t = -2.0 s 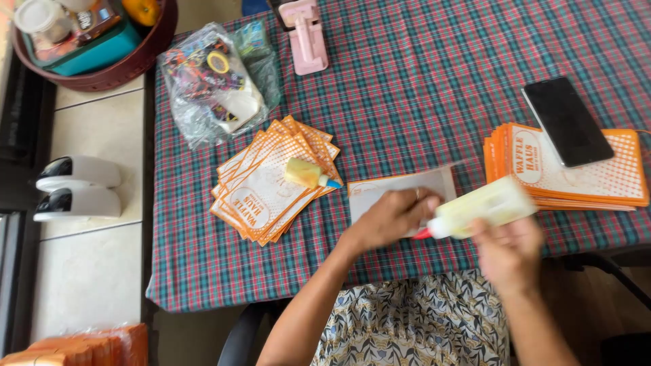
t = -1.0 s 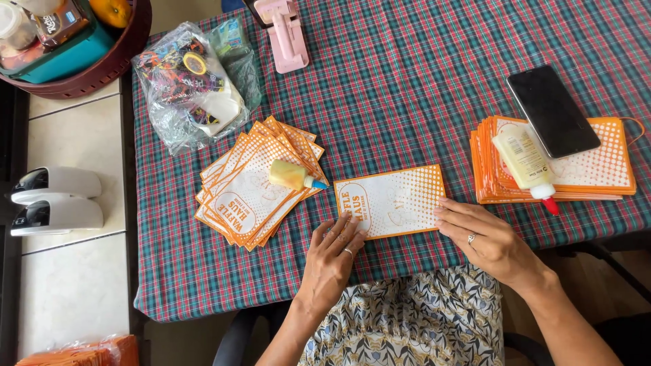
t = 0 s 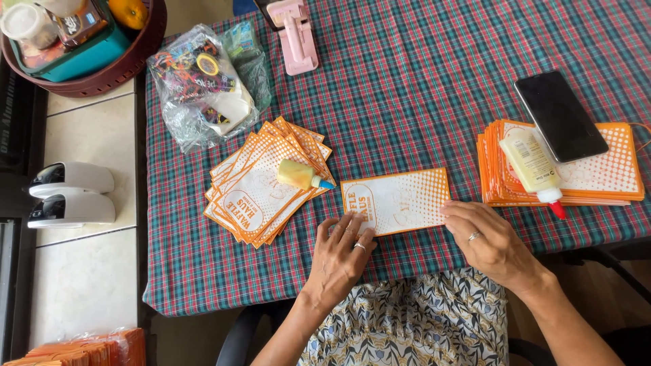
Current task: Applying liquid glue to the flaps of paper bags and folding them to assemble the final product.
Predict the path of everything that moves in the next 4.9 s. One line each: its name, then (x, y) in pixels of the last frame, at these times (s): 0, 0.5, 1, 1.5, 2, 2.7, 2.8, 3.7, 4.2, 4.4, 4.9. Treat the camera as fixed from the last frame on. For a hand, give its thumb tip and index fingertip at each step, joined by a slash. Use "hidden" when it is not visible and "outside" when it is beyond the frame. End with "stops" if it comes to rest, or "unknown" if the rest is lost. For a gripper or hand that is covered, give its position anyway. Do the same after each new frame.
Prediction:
orange and white Waffle Haus paper bag: (396, 202) (428, 250) (423, 216) (399, 218) (400, 219) (398, 219) (397, 218) (396, 221) (348, 264) (247, 175) (265, 181)
left hand: (372, 240)/(372, 229) (367, 254)/(368, 243) (361, 231)/(362, 223) (364, 256)/(365, 246) (358, 255)/(359, 247) (392, 240)/(374, 248) (421, 212)/(424, 209) (355, 220)/(345, 193) (314, 272)/(335, 250) (225, 219)/(221, 179) (319, 209)/(268, 183)
right hand: (448, 224)/(442, 214) (482, 243)/(480, 228) (496, 228)/(503, 228) (451, 256)/(445, 248) (448, 253)/(445, 246) (450, 252)/(441, 190) (447, 252)/(441, 191) (441, 251)/(442, 190) (327, 190)/(327, 172) (318, 185)/(322, 172) (311, 184)/(312, 172)

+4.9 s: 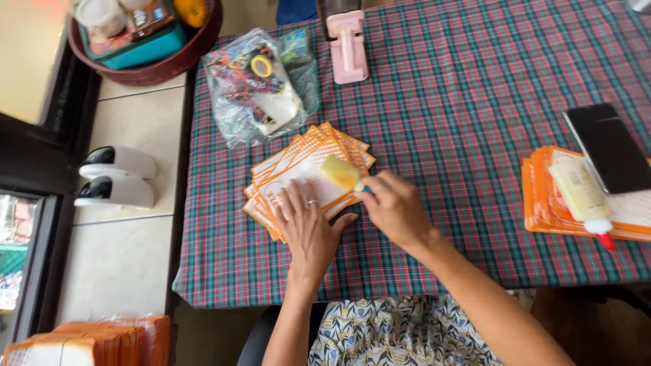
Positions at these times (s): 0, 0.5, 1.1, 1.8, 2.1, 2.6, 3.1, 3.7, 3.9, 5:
large white glue bottle with red tip: (581, 194) (579, 189) (647, 205) outside (589, 187) (589, 186) (589, 186) (574, 189) (597, 206) (557, 233)
orange and white Waffle Haus paper bag: (624, 197) (624, 197) (603, 190) (575, 204) (472, 210) (463, 219) (451, 218) (441, 218) stops
left hand: (357, 218)/(309, 187) (417, 212)/(406, 190) (552, 217)/(557, 204) (527, 213)/(529, 203) (421, 242)/(429, 238) (412, 211)/(412, 219) (459, 250)/(486, 229) (470, 234)/(465, 202) (472, 233)/(466, 197) (475, 244)/(466, 194)
right hand: (354, 193)/(357, 181) (557, 199)/(583, 184) outside outside (576, 205)/(607, 194) (522, 237)/(509, 227) (522, 229)/(496, 215) (573, 213)/(591, 190) (567, 224)/(583, 197) (545, 243)/(559, 229)

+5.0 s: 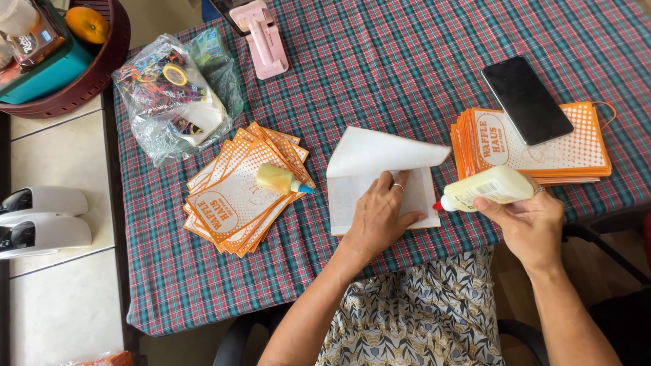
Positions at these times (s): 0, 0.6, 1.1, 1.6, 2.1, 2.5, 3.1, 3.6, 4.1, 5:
large white glue bottle with red tip: (488, 190) (494, 210) (410, 225) (483, 172) (498, 160) (510, 151) stops
orange and white Waffle Haus paper bag: (382, 193) (384, 190) (380, 188) (379, 191) (386, 202) (385, 200) (384, 198) (385, 197) (383, 197) (404, 275)
left hand: (421, 215)/(403, 167) (408, 207)/(405, 169) (393, 168)/(400, 197) (398, 186)/(402, 204) (414, 215)/(407, 208) (384, 262)/(388, 271) (355, 235)/(358, 219) (364, 232)/(358, 217) (363, 224)/(359, 222) (357, 258)/(355, 257)
right hand: (480, 202)/(491, 186) (486, 222)/(496, 202) (405, 236)/(415, 221) (488, 180)/(515, 155) (484, 153)/(463, 132) (451, 192)/(444, 177) (437, 229)/(428, 220) (436, 227)/(427, 216) (435, 225)/(421, 216) (463, 259)/(463, 237)

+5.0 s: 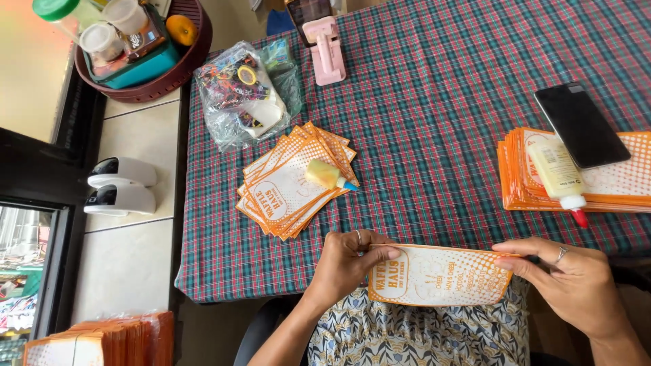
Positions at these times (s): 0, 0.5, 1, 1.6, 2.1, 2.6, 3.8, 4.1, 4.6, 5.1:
orange and white Waffle Haus paper bag: (440, 274) (438, 276) (434, 276) (431, 268) (435, 267) (437, 212) (421, 221) stops
left hand: (396, 252)/(394, 252) (391, 251)/(387, 256) (389, 249)/(383, 258) (385, 248)/(383, 246) (385, 248)/(384, 248) (375, 229)/(381, 224) (455, 282)/(457, 251) (445, 256)/(454, 246) (386, 218)/(385, 191) (452, 234)/(451, 200)
right hand: (501, 268)/(502, 247) (500, 269)/(497, 248) (493, 268)/(492, 248) (492, 268)/(495, 249) (493, 265)/(494, 248) (504, 242)/(497, 238) (481, 192)/(470, 176) (455, 239)/(457, 203) stops

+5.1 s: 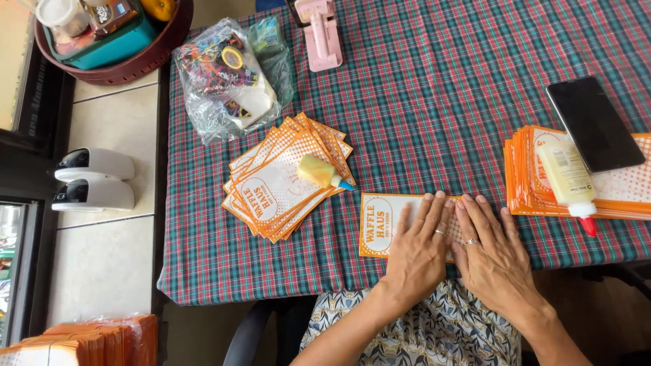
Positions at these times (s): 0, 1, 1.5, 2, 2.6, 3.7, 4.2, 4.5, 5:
large white glue bottle with red tip: (568, 176) (568, 176) (568, 176) (568, 176) (568, 176) (567, 166) (649, 191) outside outside
small yellowish glue bottle with blue tip: (321, 172) (321, 172) (321, 172) (318, 169) (335, 160) (316, 170) stops
orange and white Waffle Haus paper bag: (417, 227) (420, 227) (417, 227) (410, 252) (254, 167) (278, 183) stops
orange and white Waffle Haus paper bag: (603, 173) (603, 173) (603, 173) (603, 173) (603, 173) (603, 173) (588, 170) stops
left hand: (452, 239)/(453, 203) (409, 245)/(383, 199) (355, 263)/(366, 212) (399, 271)/(411, 247) (230, 213)/(233, 183) (352, 199)/(319, 167) (532, 196)/(553, 175) (540, 198)/(533, 204) (542, 200)/(540, 211)
right hand: (456, 246)/(457, 204) (429, 258)/(461, 197) (474, 248)/(471, 193) (340, 189)/(342, 161) (350, 179)/(351, 168) (554, 188)/(585, 172) (636, 196)/(640, 181) outside outside

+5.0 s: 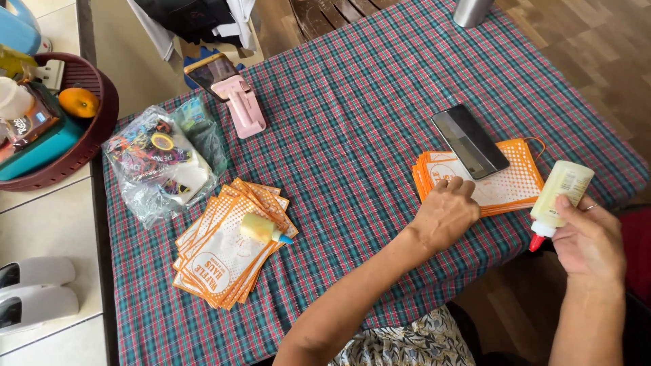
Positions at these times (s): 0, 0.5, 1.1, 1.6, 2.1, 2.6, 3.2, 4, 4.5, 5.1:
large white glue bottle with red tip: (559, 198) (506, 195) (459, 188) (459, 188) (459, 188) (459, 188) (459, 188) (461, 183) (464, 199) (423, 210)
orange and white Waffle Haus paper bag: (483, 179) (385, 216) (349, 242) (351, 241) (347, 237) (350, 237) (349, 240) stops
left hand: (457, 210)/(457, 220) (368, 244)/(357, 254) (321, 269)/(328, 269) (312, 254)/(323, 248) (362, 257)/(372, 238) (374, 242)/(369, 236) (393, 250)/(381, 213) (399, 272)/(381, 225) (383, 252)/(359, 254) (388, 269)/(368, 209)
right hand: (559, 198)/(555, 183) (499, 204)/(519, 181) (442, 222)/(422, 223) (402, 242)/(373, 244) (417, 246)/(380, 222) (399, 263)/(394, 245) (400, 263)/(399, 263) (463, 203)/(468, 198) (461, 213)/(466, 191) (417, 221)/(427, 206)

